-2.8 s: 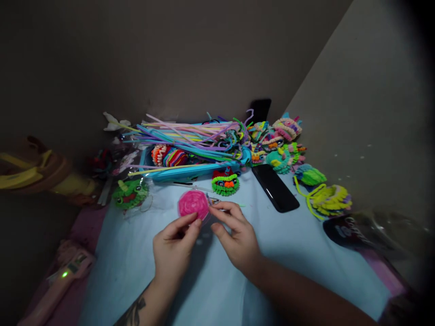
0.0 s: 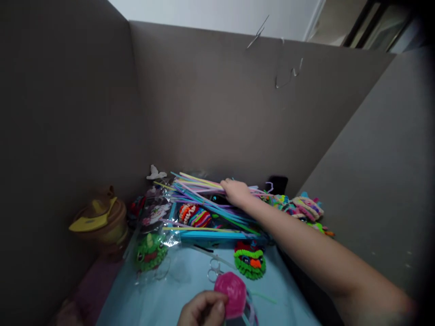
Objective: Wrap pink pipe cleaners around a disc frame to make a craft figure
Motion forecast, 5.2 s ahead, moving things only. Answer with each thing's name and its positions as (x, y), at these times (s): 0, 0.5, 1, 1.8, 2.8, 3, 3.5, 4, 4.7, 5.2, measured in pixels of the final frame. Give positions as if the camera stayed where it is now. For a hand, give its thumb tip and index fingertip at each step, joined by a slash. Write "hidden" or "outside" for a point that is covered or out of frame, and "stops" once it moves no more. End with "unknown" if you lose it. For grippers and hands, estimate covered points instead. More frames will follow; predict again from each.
pink woven disc frame: hidden hidden hidden (230, 297) (206, 266) (205, 261) (215, 274) (218, 277) (231, 291) (234, 292)
pink pipe cleaner: hidden hidden hidden hidden (231, 132) (243, 248) (269, 292) (267, 295) (278, 317) (284, 324)
bunch of pastel pipe cleaners: (214, 187) (220, 177) (208, 199) stops
right hand: (226, 192)/(222, 188) (229, 189)/(227, 179) (227, 213)/(221, 211) (217, 201)/(217, 201) (252, 156)/(250, 152) (254, 245)/(248, 246) (283, 290)/(274, 288) (275, 293)/(266, 289) (276, 323)/(259, 307) (264, 323)/(258, 322)

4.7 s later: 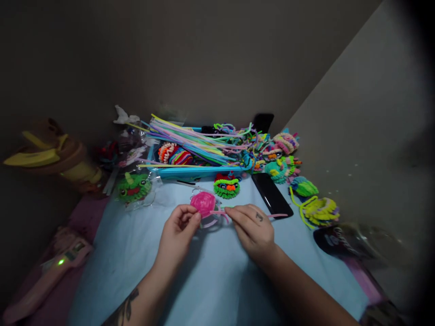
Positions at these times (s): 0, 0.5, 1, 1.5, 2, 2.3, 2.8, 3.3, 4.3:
pink pipe cleaner: (238, 214) (243, 217) (248, 219) (256, 222) (257, 225) (257, 225) (262, 227) (264, 226) (262, 204)
left hand: (203, 213)/(198, 213) (208, 218)/(199, 208) (208, 220)/(200, 211) (207, 226)/(204, 215) (208, 225)/(205, 214) (208, 223)/(202, 214) (210, 224)/(204, 216) (212, 228)/(208, 217) (207, 216)/(198, 210)
right hand: (236, 218)/(223, 210) (228, 219)/(223, 219) (227, 221)/(225, 225) (226, 222)/(225, 229) (224, 223)/(223, 232) (225, 223)/(223, 232) (224, 221)/(220, 225) (225, 220)/(222, 227) (231, 209)/(229, 207)

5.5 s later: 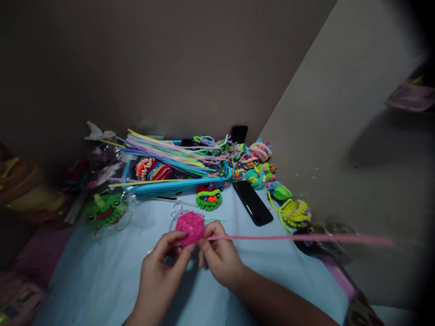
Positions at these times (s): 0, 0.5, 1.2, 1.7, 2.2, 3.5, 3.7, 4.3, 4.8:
pink pipe cleaner: (285, 238) (268, 235) (266, 272) (253, 239) (246, 228) (224, 203) (222, 201) (238, 204) (226, 194)
right hand: (198, 238)/(203, 240) (199, 238)/(203, 242) (196, 243)/(205, 242) (200, 240)/(206, 242) (201, 238)/(209, 241) (203, 234)/(217, 225) (208, 227)/(214, 221) (209, 226)/(212, 225) (209, 223)/(212, 237)

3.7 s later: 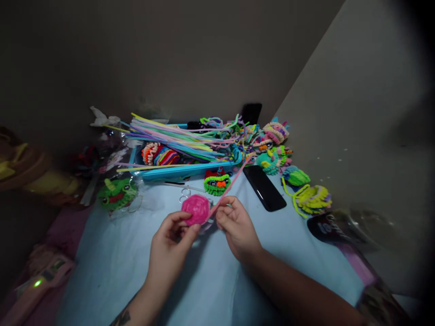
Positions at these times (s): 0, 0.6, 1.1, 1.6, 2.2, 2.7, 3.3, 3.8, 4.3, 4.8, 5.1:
pink woven disc frame: (196, 210) (198, 214) (203, 213) (201, 212) (187, 205) (179, 201) (190, 206) (200, 212) (202, 208) (195, 204) (198, 207)
pink pipe cleaner: (231, 185) (248, 189) (236, 178) (244, 188) (219, 202) (212, 202) (254, 231) (247, 228) (248, 223) (230, 197) (233, 197)
left hand: (199, 225)/(191, 217) (194, 223)/(191, 217) (195, 221)/(192, 213) (199, 223)/(197, 212) (186, 215)/(182, 206) (174, 211)/(172, 202) (186, 217)/(185, 209) (195, 224)/(195, 218) (203, 231)/(198, 212) (197, 223)/(187, 203) (201, 226)/(196, 206)
right hand: (216, 211)/(222, 206) (217, 210)/(220, 209) (217, 208)/(220, 221) (215, 211)/(214, 219) (218, 207)/(222, 215) (247, 189)/(241, 184) (236, 209)/(241, 209) (220, 209)/(222, 213) (211, 218)/(217, 212) (213, 223)/(208, 221) (214, 221)/(203, 215)

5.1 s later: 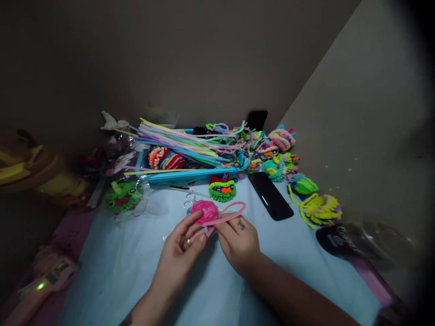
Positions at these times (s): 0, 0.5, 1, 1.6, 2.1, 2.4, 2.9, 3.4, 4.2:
pink woven disc frame: (204, 213) (191, 206) (191, 209) (197, 213) stops
pink pipe cleaner: (239, 205) (200, 260) (189, 264) (186, 278) (188, 268) (188, 270) (186, 273) (181, 286) (179, 304)
left hand: (207, 233)/(201, 212) (195, 223)/(187, 205) (194, 223)/(188, 212) (203, 231)/(194, 224) (193, 223)/(190, 215) (193, 224)/(191, 218) (198, 225)/(191, 220) (198, 226)/(189, 222) (200, 231)/(193, 225)
right hand: (220, 229)/(209, 222) (216, 295)/(204, 304) (232, 229)/(223, 228) (216, 222)/(215, 224) (220, 223)/(213, 218) (216, 226)/(208, 221) (217, 227)/(208, 229) (216, 218)/(214, 221) (205, 226)/(211, 216)

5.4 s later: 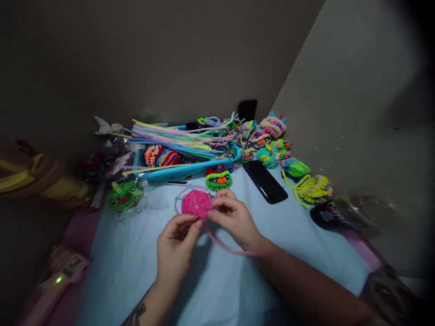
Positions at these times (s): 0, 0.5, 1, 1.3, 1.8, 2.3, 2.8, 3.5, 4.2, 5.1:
pink woven disc frame: (196, 205) (201, 207) (187, 201) (195, 206) (197, 205) (197, 205) (200, 210) (201, 203) (197, 206) (187, 201)
pink pipe cleaner: (235, 252) (259, 223) (244, 221) (242, 195) (223, 186) (218, 190) (221, 186) (220, 187) (225, 196) (242, 221)
left hand: (201, 222)/(196, 219) (206, 223)/(199, 219) (191, 214)/(185, 210) (197, 216)/(191, 214) (196, 217)/(192, 215) (192, 216)/(190, 214) (193, 218)/(192, 218) (201, 225)/(199, 215) (197, 224)/(195, 216) (190, 218)/(186, 210)
right hand: (206, 211)/(209, 209) (212, 208)/(214, 215) (202, 223)/(202, 219) (218, 205)/(218, 208) (209, 210)/(208, 213) (212, 210)/(211, 212) (215, 206)/(216, 205) (215, 202)/(214, 209) (223, 195)/(227, 184) (231, 203)/(230, 202)

